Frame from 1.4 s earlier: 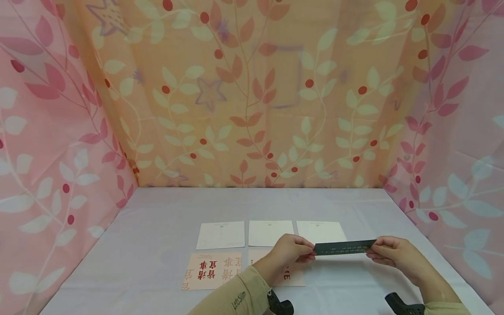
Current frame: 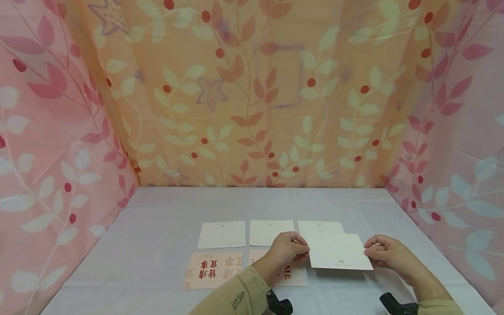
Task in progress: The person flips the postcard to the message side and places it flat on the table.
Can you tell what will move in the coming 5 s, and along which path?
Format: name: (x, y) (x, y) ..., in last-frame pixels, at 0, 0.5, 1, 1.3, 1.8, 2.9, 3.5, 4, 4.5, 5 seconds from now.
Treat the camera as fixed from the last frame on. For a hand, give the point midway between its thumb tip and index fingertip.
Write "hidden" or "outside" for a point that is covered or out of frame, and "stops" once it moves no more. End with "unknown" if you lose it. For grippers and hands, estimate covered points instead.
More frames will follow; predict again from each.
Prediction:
dark green postcard with white back: (337, 251) (336, 254) (339, 258) (339, 261) (339, 266) (337, 269) stops
left hand: (308, 250) (307, 254) (309, 258) (308, 260) (307, 262) (305, 266) (305, 265) (299, 255) (281, 248) (262, 246)
right hand: (364, 252) (362, 256) (365, 258) (366, 261) (364, 266) (363, 269) (363, 268) (358, 256) (341, 245) (325, 241)

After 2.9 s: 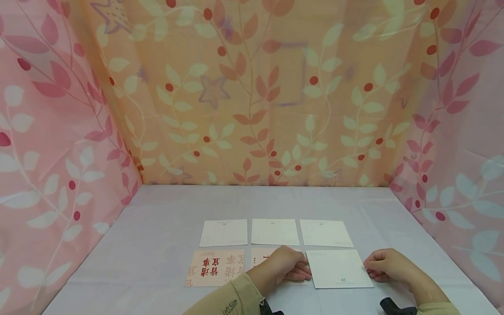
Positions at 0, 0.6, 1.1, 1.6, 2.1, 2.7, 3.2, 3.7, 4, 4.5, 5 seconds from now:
left hand: (307, 265) (307, 264) (301, 254) (283, 247) (263, 245) (249, 249) (245, 249) stops
right hand: (365, 269) (366, 267) (360, 256) (344, 245) (327, 240) (307, 246) (303, 252) stops

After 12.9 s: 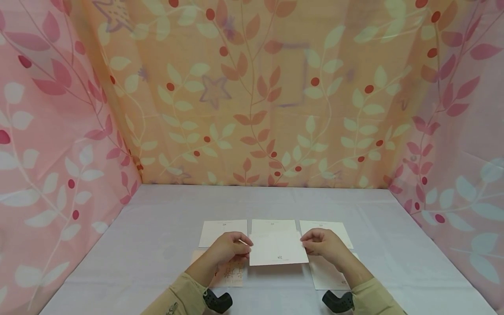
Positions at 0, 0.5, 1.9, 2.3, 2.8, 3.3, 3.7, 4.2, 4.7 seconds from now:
"TIME WILL TELL" postcard: (278, 248) (279, 252) (278, 262) stops

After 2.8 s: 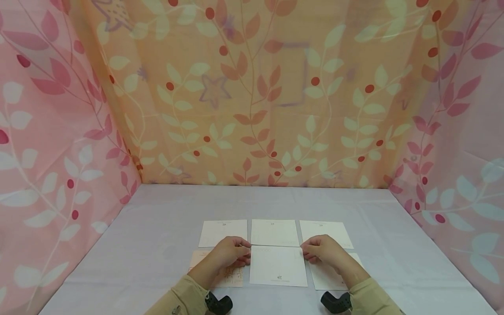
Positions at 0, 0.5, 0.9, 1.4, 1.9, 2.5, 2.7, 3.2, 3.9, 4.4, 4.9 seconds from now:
left hand: (250, 252) (250, 252) (250, 252) (249, 251) (244, 247) (238, 245) (237, 245) (231, 242) (213, 241) (200, 244) (191, 245)
right hand: (301, 251) (301, 251) (301, 250) (301, 248) (292, 241) (272, 242) (266, 243) (256, 246) (245, 249) (243, 251) (243, 253)

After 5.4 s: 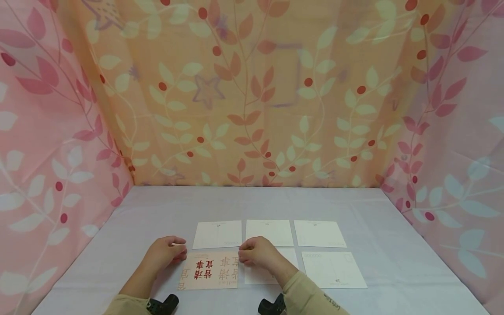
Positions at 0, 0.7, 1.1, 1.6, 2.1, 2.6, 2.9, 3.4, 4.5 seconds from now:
peach postcard with red Chinese characters: (209, 270) (209, 269) (208, 269) (209, 268) (208, 268) (208, 268) (209, 266) (212, 261) (218, 251)

